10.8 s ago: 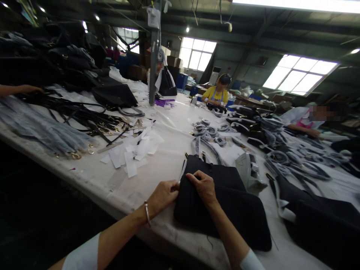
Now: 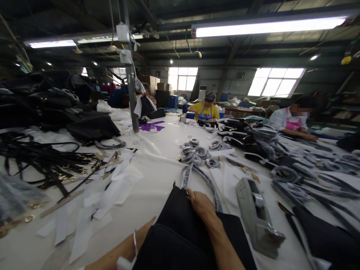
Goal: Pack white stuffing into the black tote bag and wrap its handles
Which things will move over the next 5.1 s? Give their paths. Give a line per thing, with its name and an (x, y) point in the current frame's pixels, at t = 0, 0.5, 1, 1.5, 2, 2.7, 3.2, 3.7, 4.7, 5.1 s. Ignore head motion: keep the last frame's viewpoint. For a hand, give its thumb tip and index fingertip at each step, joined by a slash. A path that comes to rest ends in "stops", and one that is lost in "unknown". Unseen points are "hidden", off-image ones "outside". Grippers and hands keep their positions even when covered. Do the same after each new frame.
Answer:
black tote bag with grey wrapped handles: (188, 234) (191, 241) (196, 236) (197, 235) (195, 248) (188, 252) (188, 251) (187, 250) (188, 249) (188, 247)
left hand: (163, 206)/(165, 203) (180, 176)/(179, 171) (190, 166)/(192, 167) (202, 172)/(203, 168) (201, 176)/(199, 173) (192, 174)/(193, 171) (190, 169)/(191, 169) (190, 172)/(191, 175) (194, 171)/(195, 174) (193, 178)/(192, 178)
right hand: (189, 188)/(191, 200) (183, 190)/(188, 196) (184, 190)/(188, 196) (185, 194)/(188, 196) (179, 203)/(184, 202) (199, 193)/(197, 195) (206, 186)/(206, 185) (206, 196)/(210, 188) (208, 194)/(211, 188) (206, 186)/(210, 179)

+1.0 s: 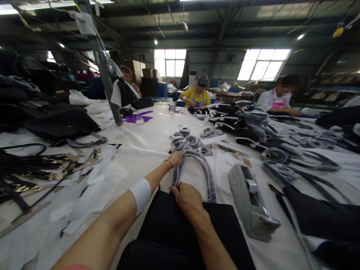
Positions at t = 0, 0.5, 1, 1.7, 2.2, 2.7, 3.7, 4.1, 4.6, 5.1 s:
black tote bag with grey wrapped handles: (188, 234) (190, 230) (188, 245) (180, 252) (181, 251) (179, 249) (181, 246) (180, 246) (183, 242) (182, 237)
left hand: (181, 159)/(183, 158) (194, 163)/(194, 159) (193, 168)/(190, 164) (183, 167)/(184, 163) (180, 162)/(181, 161) (180, 165)/(181, 168) (185, 164)/(186, 166) (184, 170)/(182, 171) (184, 165)/(182, 166) (180, 153)/(179, 154)
right hand: (173, 186)/(179, 191) (175, 190)/(179, 191) (168, 201)/(175, 199) (190, 187)/(188, 189) (198, 179)/(197, 178) (198, 189)/(201, 180) (200, 186)/(203, 179) (198, 179)/(201, 170) (190, 176)/(187, 171) (187, 184)/(192, 174)

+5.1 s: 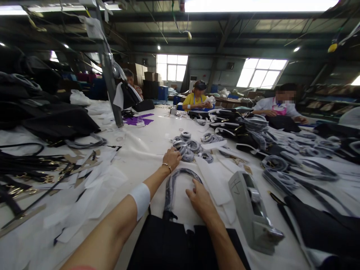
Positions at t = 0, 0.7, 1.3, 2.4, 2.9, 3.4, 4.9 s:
black tote bag with grey wrapped handles: (183, 247) (182, 254) (183, 257) (184, 254) (184, 255) (183, 260) (181, 257)
coiled grey wrapped strap: (180, 152) (184, 194) (186, 204) (187, 182) stops
white paper strip: hidden hidden (170, 165) (167, 162) (161, 154) (181, 172) (194, 175)
left hand: (182, 158)/(180, 159) (189, 159)/(190, 161) (187, 201)/(190, 196) (168, 162)/(170, 165) (165, 151)/(164, 152) (181, 174)/(176, 175) (187, 178)/(193, 171)
right hand: (189, 190)/(193, 180) (204, 183)/(201, 174) (200, 183)/(197, 178) (197, 183)/(194, 179) (196, 181)/(194, 175) (194, 181)/(191, 169) (199, 177)/(202, 176)

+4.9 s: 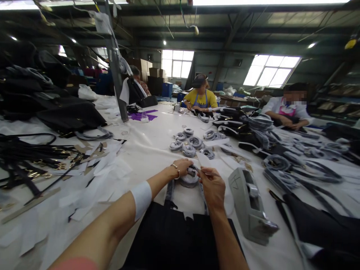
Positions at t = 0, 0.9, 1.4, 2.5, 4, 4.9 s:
coiled grey wrapped strap: (189, 176) (188, 171) (193, 181) (181, 172) (187, 185) (186, 184)
white paper strip: (195, 167) (193, 163) (200, 165) (192, 163) (187, 181) (184, 184)
left hand: (188, 172)/(194, 165) (188, 162)/(190, 160) (194, 172)/(196, 167) (188, 161)/(187, 160) (189, 188)/(186, 183) (187, 188)/(186, 184)
right hand: (200, 170)/(202, 169) (195, 173)/(193, 174) (198, 172)/(200, 163) (192, 173)/(189, 166) (187, 182)/(189, 181) (187, 178)/(190, 175)

